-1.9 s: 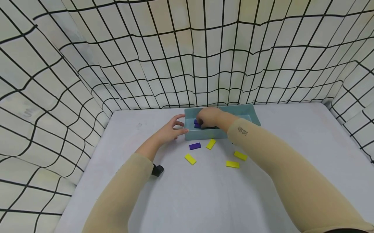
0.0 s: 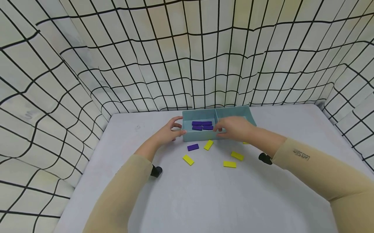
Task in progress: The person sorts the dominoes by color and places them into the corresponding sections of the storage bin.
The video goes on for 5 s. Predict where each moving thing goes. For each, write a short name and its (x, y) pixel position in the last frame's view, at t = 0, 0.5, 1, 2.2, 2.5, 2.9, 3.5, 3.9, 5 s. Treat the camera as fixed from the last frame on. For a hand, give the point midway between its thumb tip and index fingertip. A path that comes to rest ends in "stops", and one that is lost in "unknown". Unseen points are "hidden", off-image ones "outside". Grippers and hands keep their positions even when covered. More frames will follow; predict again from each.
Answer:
purple domino: (193, 148) (193, 148) (193, 148) (192, 147) (192, 148) (194, 148) (199, 141) (204, 127) (201, 126)
right hand: (209, 135) (207, 142) (196, 147) (186, 149) (186, 149) (187, 149) (191, 143) (196, 129) (195, 126)

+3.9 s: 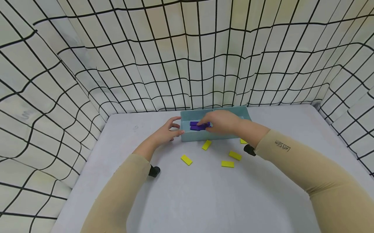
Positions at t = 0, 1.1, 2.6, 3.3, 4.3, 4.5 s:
right hand: (194, 129) (193, 126) (193, 120) (202, 127) (236, 140) (241, 140)

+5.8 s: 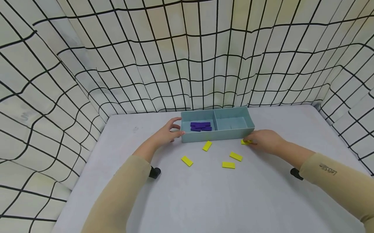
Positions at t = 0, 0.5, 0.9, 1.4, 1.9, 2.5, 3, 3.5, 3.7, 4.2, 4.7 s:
yellow domino: (246, 142) (248, 142) (249, 139) (244, 132) (237, 125) (231, 122) (226, 125) stops
right hand: (240, 145) (242, 144) (242, 141) (237, 134) (231, 126) (224, 123) (219, 124) (218, 124) (217, 123) stops

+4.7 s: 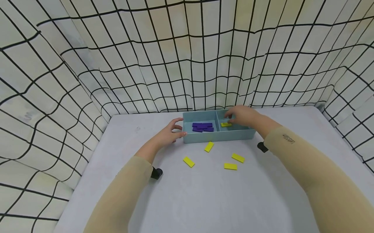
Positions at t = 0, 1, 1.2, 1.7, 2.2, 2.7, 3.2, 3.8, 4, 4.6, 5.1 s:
yellow domino: (238, 158) (238, 158) (238, 158) (238, 158) (237, 157) (237, 157) (238, 156) (240, 151) (241, 146) (240, 132) (238, 125)
right hand: (219, 121) (230, 128) (231, 133) (231, 148) (228, 158) (228, 160) (230, 158) (232, 152) (233, 147) (231, 134) (230, 126)

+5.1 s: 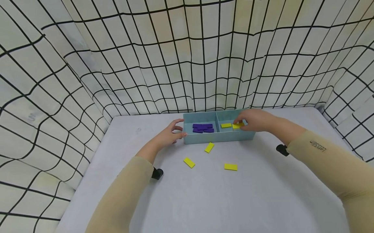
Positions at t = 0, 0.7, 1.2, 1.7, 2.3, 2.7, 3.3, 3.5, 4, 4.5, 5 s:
right hand: (229, 127) (231, 124) (230, 124) (229, 123) (228, 123) (230, 122) (236, 125) (237, 129) (231, 140) (225, 154) (222, 167)

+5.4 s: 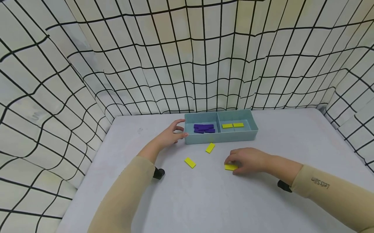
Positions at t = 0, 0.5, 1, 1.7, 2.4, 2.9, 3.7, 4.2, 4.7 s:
yellow domino: (231, 167) (231, 165) (232, 164) (236, 152) (238, 131) (236, 125) (229, 129) stops
right hand: (222, 169) (223, 167) (224, 165) (229, 154) (231, 132) (228, 126) (222, 129) stops

